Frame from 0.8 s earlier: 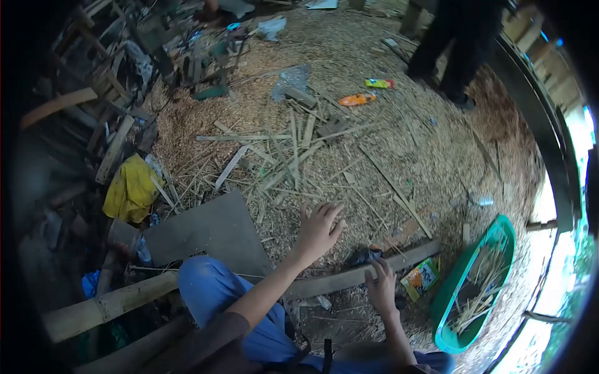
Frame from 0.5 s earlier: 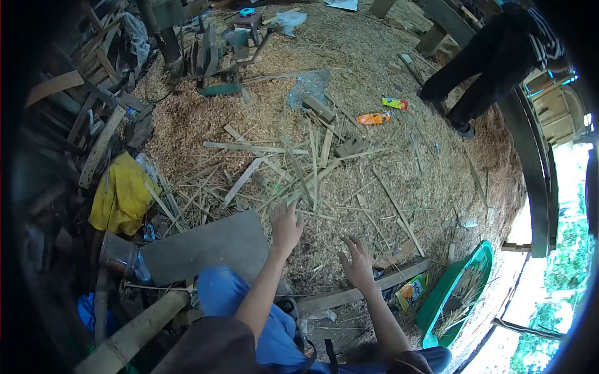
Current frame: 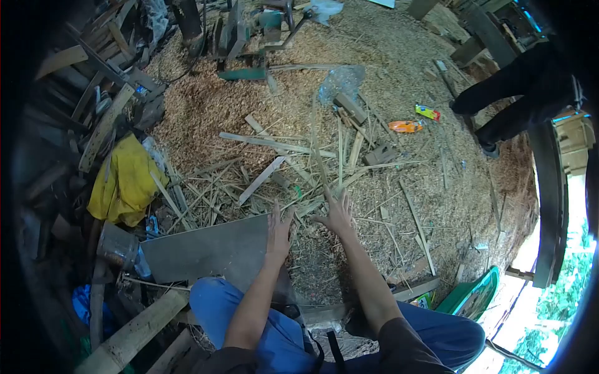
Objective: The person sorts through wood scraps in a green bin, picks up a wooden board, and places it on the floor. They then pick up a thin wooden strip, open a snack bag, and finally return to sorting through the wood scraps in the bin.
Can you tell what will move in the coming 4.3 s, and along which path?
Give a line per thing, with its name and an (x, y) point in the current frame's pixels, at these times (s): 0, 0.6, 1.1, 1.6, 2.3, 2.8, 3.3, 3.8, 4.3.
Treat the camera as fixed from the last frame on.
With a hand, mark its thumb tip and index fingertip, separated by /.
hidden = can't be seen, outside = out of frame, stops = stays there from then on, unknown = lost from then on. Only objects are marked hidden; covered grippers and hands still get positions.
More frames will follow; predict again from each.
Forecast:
bundle of thin bamboo strips: (326, 185) (317, 184) (331, 182) (328, 197) (350, 252) (334, 237) (346, 239) (354, 226) (369, 202)
left hand: (289, 231)/(292, 207) (296, 230)/(297, 201) (344, 217)/(345, 194) (331, 251)/(352, 212) (339, 262)/(351, 248) (323, 259)/(336, 241) (334, 253)/(346, 239) (350, 237)/(336, 207) (338, 225)/(327, 201)
right hand: (312, 217)/(327, 188) (319, 212)/(322, 199) (343, 205)/(338, 198) (346, 236)/(333, 227) (378, 266)/(374, 245) (371, 254)/(369, 233) (378, 255)/(372, 236) (389, 242)/(392, 224) (402, 227)/(407, 214)

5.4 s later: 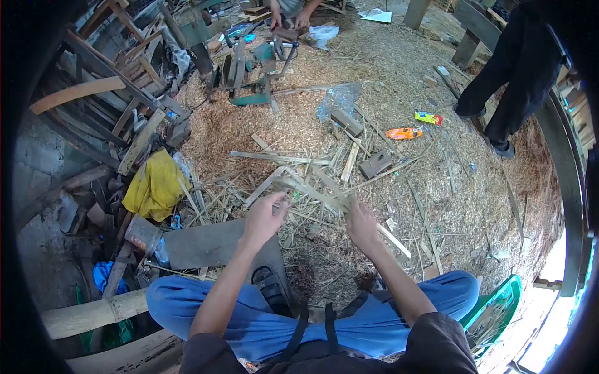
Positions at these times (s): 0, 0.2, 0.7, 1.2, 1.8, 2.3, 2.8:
bundle of thin bamboo strips: (337, 203) (329, 204) (318, 222) (309, 231) (316, 223) (356, 223) (362, 222)
flat whitish wooden strip: (264, 186) (264, 186) (264, 186) (264, 186) (272, 192) (299, 186) (298, 188)
left hand: (285, 203)/(282, 196) (275, 209)/(274, 193) (282, 205)/(283, 191) (271, 205)/(272, 192) (257, 218)/(256, 202) (291, 214)/(292, 195) (295, 220)/(298, 202)
right hand: (349, 216)/(352, 195) (329, 214)/(334, 191) (308, 228)/(308, 210) (290, 232)/(300, 208) (306, 233)/(312, 216) (353, 233)/(357, 218) (358, 229)/(362, 209)

